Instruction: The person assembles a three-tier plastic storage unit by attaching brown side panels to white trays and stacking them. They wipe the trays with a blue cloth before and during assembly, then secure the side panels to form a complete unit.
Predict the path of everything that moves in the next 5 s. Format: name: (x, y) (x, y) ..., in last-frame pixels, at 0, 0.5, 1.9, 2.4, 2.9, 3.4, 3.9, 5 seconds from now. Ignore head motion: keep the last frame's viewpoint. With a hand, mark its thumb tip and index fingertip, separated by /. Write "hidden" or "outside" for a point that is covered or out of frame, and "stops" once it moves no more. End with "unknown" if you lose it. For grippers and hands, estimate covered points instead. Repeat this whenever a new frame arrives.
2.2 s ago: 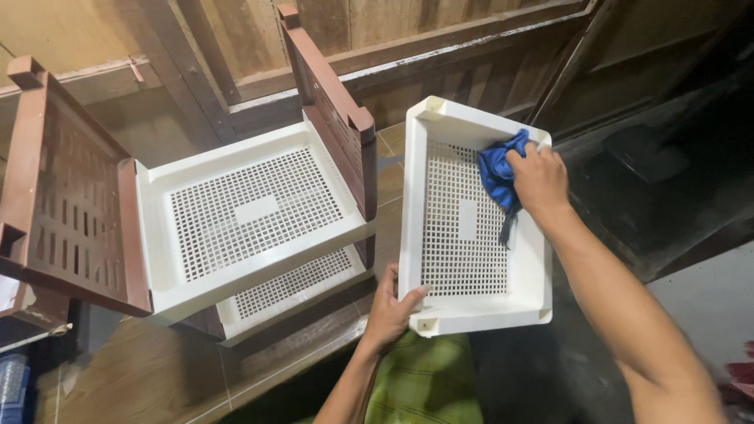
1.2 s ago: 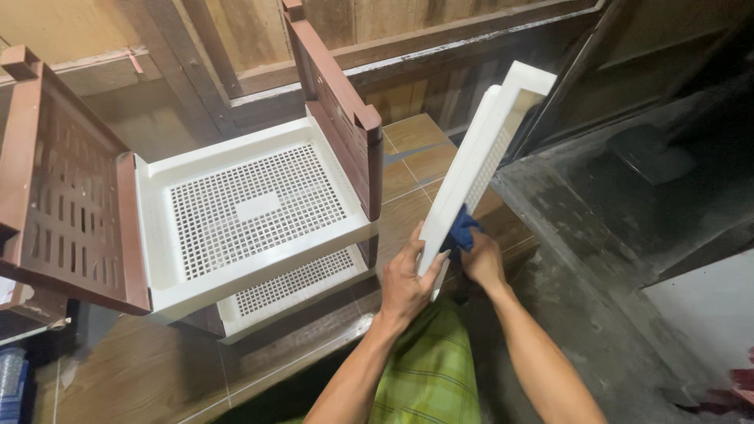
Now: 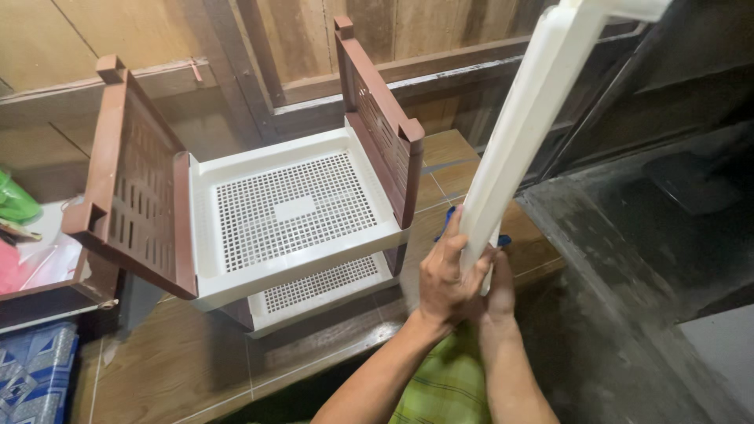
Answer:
white perforated plastic tray: (524, 130) (495, 96) (250, 92) (244, 94) (249, 105) (245, 104) (244, 111) (236, 110)
left hand: (492, 247)/(465, 236) (308, 87)/(311, 41) (73, 126)/(109, 120) (72, 134)/(108, 127) (75, 145)/(116, 146) (57, 133)/(103, 120) (54, 139)/(102, 121) (6, 167)/(82, 137)
right hand: (497, 244)/(469, 233) (531, 187)/(511, 159) (390, 60)/(384, 60) (379, 62)/(373, 61) (382, 72)/(375, 75) (385, 69)/(382, 70) (377, 78)/(370, 80) (379, 61)/(386, 76)

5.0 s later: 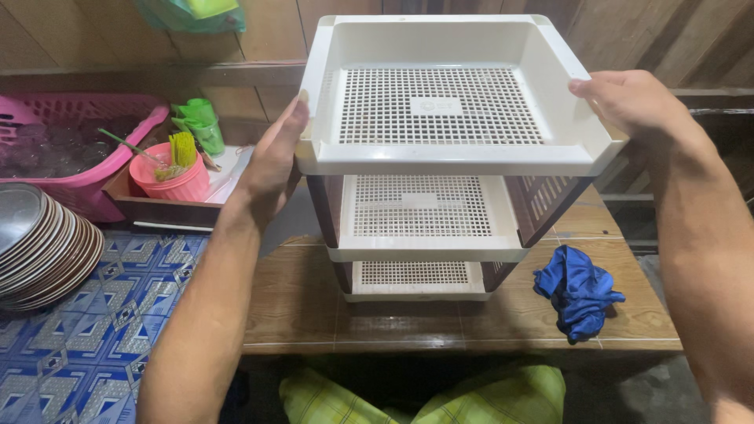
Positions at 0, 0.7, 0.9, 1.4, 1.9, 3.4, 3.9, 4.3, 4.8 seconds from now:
white perforated plastic tray: (437, 101) (439, 109) (437, 116) (434, 113) (433, 111) (438, 108) (450, 112) (446, 109) (442, 113)
left hand: (299, 106)/(331, 97) (332, 189)/(306, 155) (329, 190)/(301, 155) (330, 186)/(303, 157) (333, 190)/(302, 156) (342, 224)/(335, 215) (342, 195)/(337, 185) (484, 287)/(409, 244) (494, 293)/(399, 243)
right hand: (573, 84)/(571, 99) (341, 165)/(288, 122) (352, 170)/(297, 131) (330, 205)/(292, 123) (562, 105)/(580, 80) (526, 230)/(501, 226) (527, 267)/(512, 251) (555, 183)/(543, 174) (556, 175)/(542, 168)

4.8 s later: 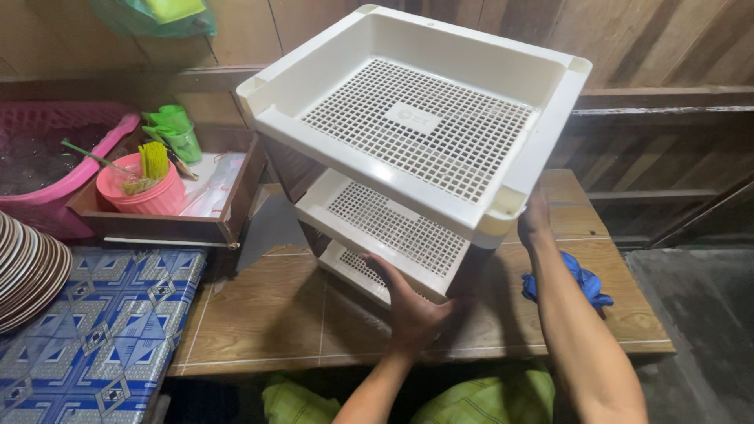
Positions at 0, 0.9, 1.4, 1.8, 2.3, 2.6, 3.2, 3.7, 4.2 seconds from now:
white perforated plastic tray: (412, 115) (416, 115) (406, 109) (405, 110) (406, 110) (402, 108) (401, 112) stops
white and brown tiered storage rack: (395, 236) (428, 255) (411, 254) (408, 255) (407, 254) (401, 252) (370, 251) (368, 247) (366, 246)
left hand: (465, 299)/(371, 250) (352, 271)/(329, 238) (324, 265)/(342, 240) (325, 263)/(341, 250) (321, 268)/(340, 255) (318, 261)/(333, 249) (286, 224)/(316, 229) (486, 281)/(385, 268) (446, 269)/(377, 261)
right hand: (529, 175)/(516, 168) (525, 236)/(506, 230) (503, 257)/(488, 242) (498, 259)/(478, 256) (508, 266)/(485, 255) (495, 268)/(473, 265) (456, 306)/(460, 266) (493, 156)/(515, 140) (484, 159)/(491, 146)

